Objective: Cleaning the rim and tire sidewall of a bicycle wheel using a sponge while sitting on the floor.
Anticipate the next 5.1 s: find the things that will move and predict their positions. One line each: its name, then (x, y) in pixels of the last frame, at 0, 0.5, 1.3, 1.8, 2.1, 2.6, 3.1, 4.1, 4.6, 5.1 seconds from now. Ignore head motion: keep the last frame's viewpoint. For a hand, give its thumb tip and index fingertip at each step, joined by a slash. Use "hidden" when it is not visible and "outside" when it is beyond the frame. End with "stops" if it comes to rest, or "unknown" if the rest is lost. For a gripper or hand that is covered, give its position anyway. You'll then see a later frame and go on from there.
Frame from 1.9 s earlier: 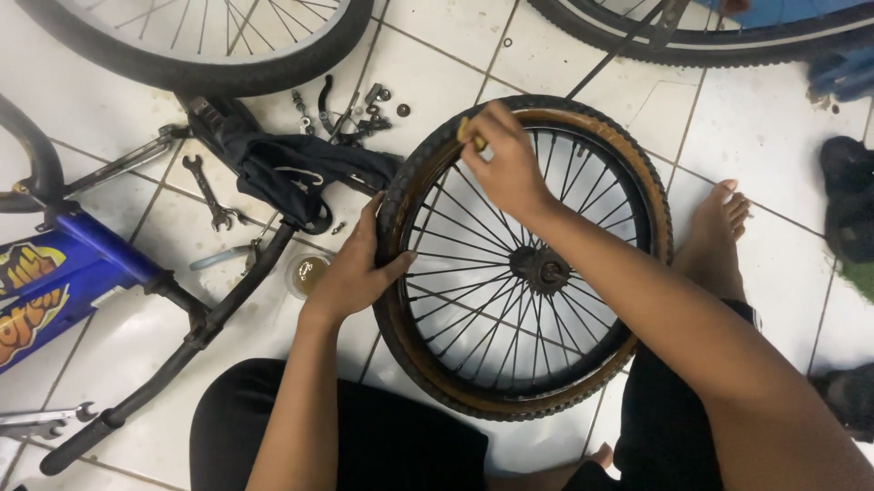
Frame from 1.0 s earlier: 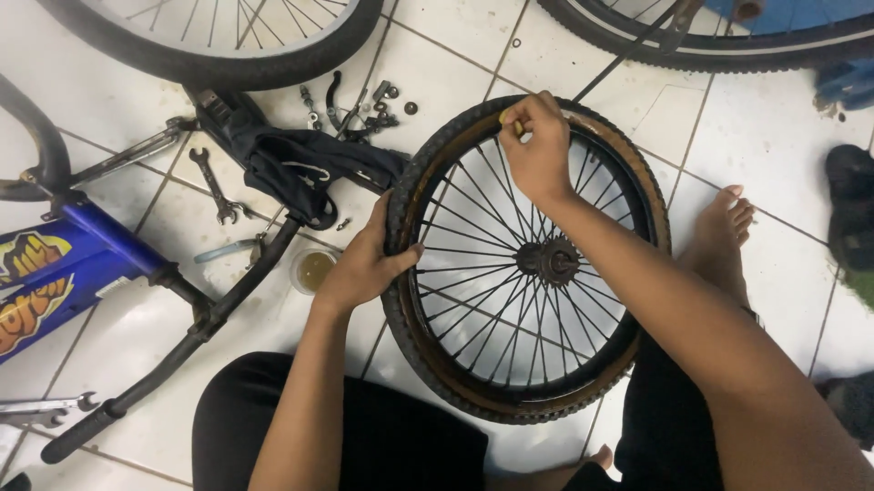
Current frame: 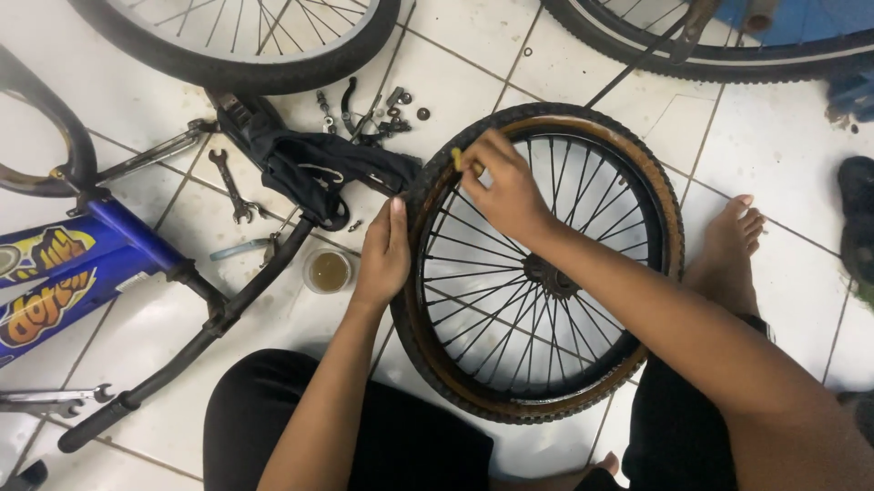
small yellow sponge: (459, 160) (441, 180) (423, 207) (480, 146) (430, 197) (424, 215) (427, 209) (495, 231) (470, 202) (517, 252)
left hand: (392, 195)/(425, 203) (392, 197)/(425, 203) (384, 195)/(422, 211) (384, 196)/(417, 190) (400, 220)/(409, 184) (405, 209)/(406, 193) (407, 206)/(420, 214) (404, 201)/(412, 206) stops
right hand: (468, 167)/(468, 172) (453, 187)/(451, 192) (429, 213)/(425, 219) (484, 151)/(486, 145) (439, 200)/(436, 206) (428, 213)/(427, 225) (436, 211)/(434, 218) (503, 232)/(499, 234) (478, 207)/(474, 210) (528, 251)/(524, 258)

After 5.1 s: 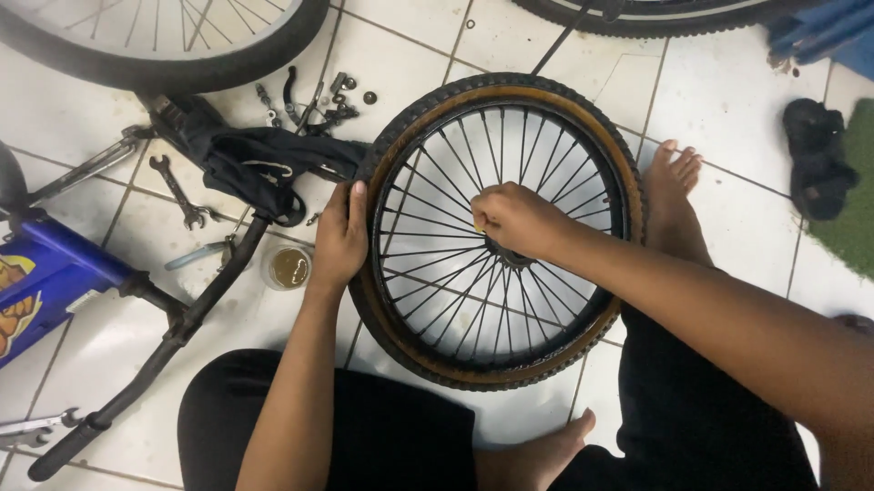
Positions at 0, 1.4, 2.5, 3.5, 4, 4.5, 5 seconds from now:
small yellow sponge: (479, 225) (452, 155) (484, 140) (481, 142) (494, 200) (481, 143) (515, 136)
right hand: (490, 223)/(487, 230) (458, 159)/(454, 156) (492, 149)/(487, 145) (486, 142)/(483, 137) (504, 200)/(494, 201) (486, 147)/(480, 145) (518, 143)/(514, 136)

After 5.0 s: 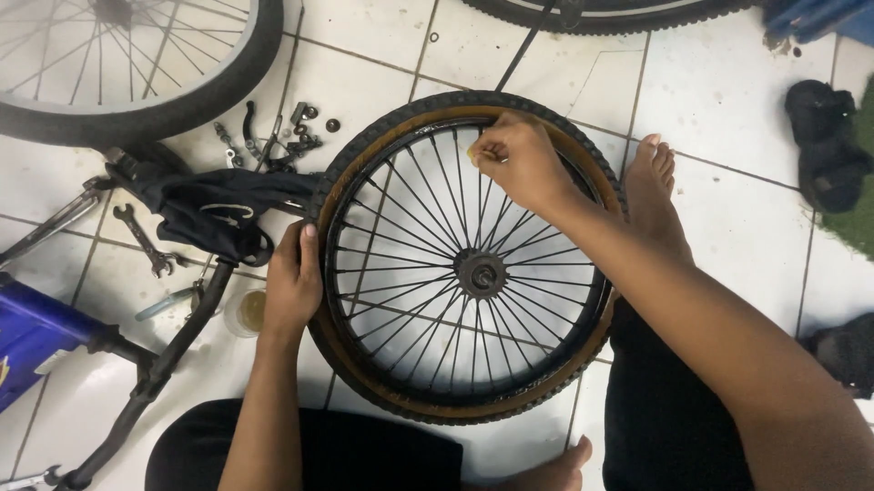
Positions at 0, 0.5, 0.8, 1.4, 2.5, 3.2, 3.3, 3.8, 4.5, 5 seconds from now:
small yellow sponge: (477, 154) (469, 224) (476, 156) (467, 233) (498, 178) (511, 160) (514, 146) (484, 232) (544, 172) (493, 241)
right hand: (481, 161)/(475, 154) (480, 224)/(471, 224) (479, 156)/(472, 151) (478, 226)/(470, 229) (507, 184)/(502, 187) (522, 159)/(519, 161) (524, 146)/(517, 148) (498, 233)/(489, 236) (554, 179)/(547, 177) (503, 251)/(498, 254)

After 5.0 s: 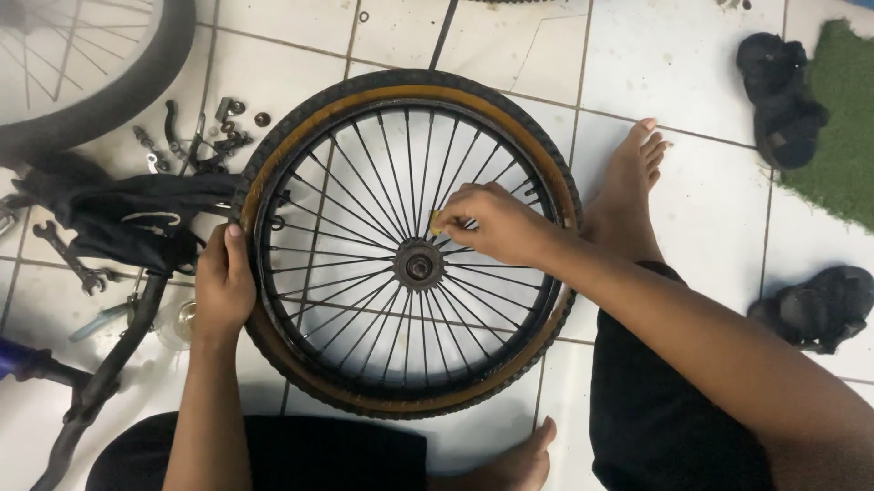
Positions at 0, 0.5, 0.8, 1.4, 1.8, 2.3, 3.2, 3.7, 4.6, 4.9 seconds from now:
small yellow sponge: (437, 222) (470, 166) (438, 215) (499, 194) (453, 232) (480, 207) (477, 221) (480, 224) (436, 239) (488, 218)
black-spoked bicycle wheel with tan sidewall: (408, 243) (409, 243) (407, 246) (403, 237) (404, 238) (404, 236) (407, 239) (398, 234) (398, 225) (398, 227)
left hand: (228, 228)/(254, 238) (229, 226)/(254, 234) (231, 226)/(255, 235) (224, 222)/(250, 238) (225, 222)/(250, 244) (227, 224)/(252, 241) (235, 222)/(255, 232) (229, 220)/(230, 208) stops
right hand: (448, 232)/(443, 235) (481, 172)/(475, 178) (452, 216)/(447, 222) (505, 196)/(492, 191) (457, 237)/(447, 235) (484, 209)/(471, 207) (479, 227)/(472, 220) (487, 232)/(476, 221) (446, 244)/(436, 235) (500, 227)/(490, 218)

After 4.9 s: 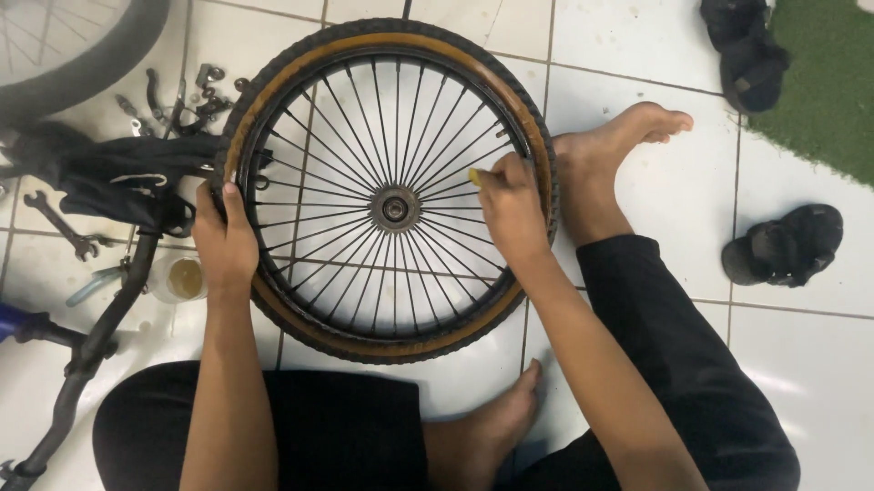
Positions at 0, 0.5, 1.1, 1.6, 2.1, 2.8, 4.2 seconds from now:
small yellow sponge: (475, 176) (447, 200) (475, 182) (493, 186) (499, 211) (502, 206) (453, 226)
left hand: (228, 182)/(223, 181) (230, 184)/(222, 179) (229, 184)/(224, 181) (233, 184)/(228, 179) (234, 185)/(226, 178) (235, 180)/(230, 178) (245, 184)/(225, 175)
right hand: (487, 184)/(478, 176) (450, 203)/(441, 191) (477, 188)/(470, 179) (500, 194)/(496, 182) (502, 217)/(501, 200) (509, 209)/(503, 202) (456, 231)/(449, 228)

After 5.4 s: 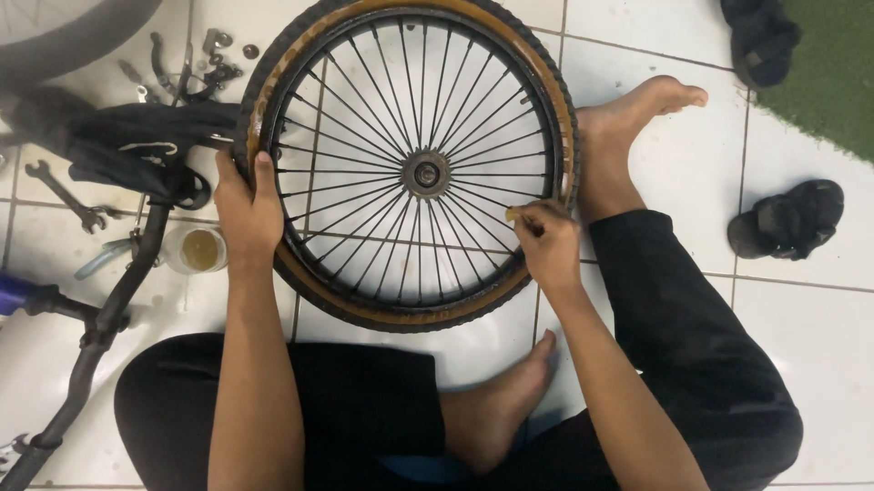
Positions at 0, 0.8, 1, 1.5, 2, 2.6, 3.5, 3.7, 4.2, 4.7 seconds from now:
small yellow sponge: (513, 214) (476, 204) (502, 231) (482, 221) (470, 211) (472, 209) (440, 202) (451, 217) (471, 256) (459, 252)
left hand: (263, 153)/(246, 147) (263, 156)/(248, 152) (269, 156)/(250, 150) (275, 154)/(253, 147) (265, 150)/(242, 136) (269, 155)/(244, 140) (262, 156)/(234, 134) stops
right hand: (517, 219)/(512, 213) (478, 205)/(475, 197) (507, 234)/(502, 226) (482, 214)/(478, 212) (469, 209)/(469, 208) (467, 202)/(465, 199) (441, 206)/(442, 202) (448, 221)/(454, 219) (469, 258)/(473, 256) (456, 245)/(460, 232)

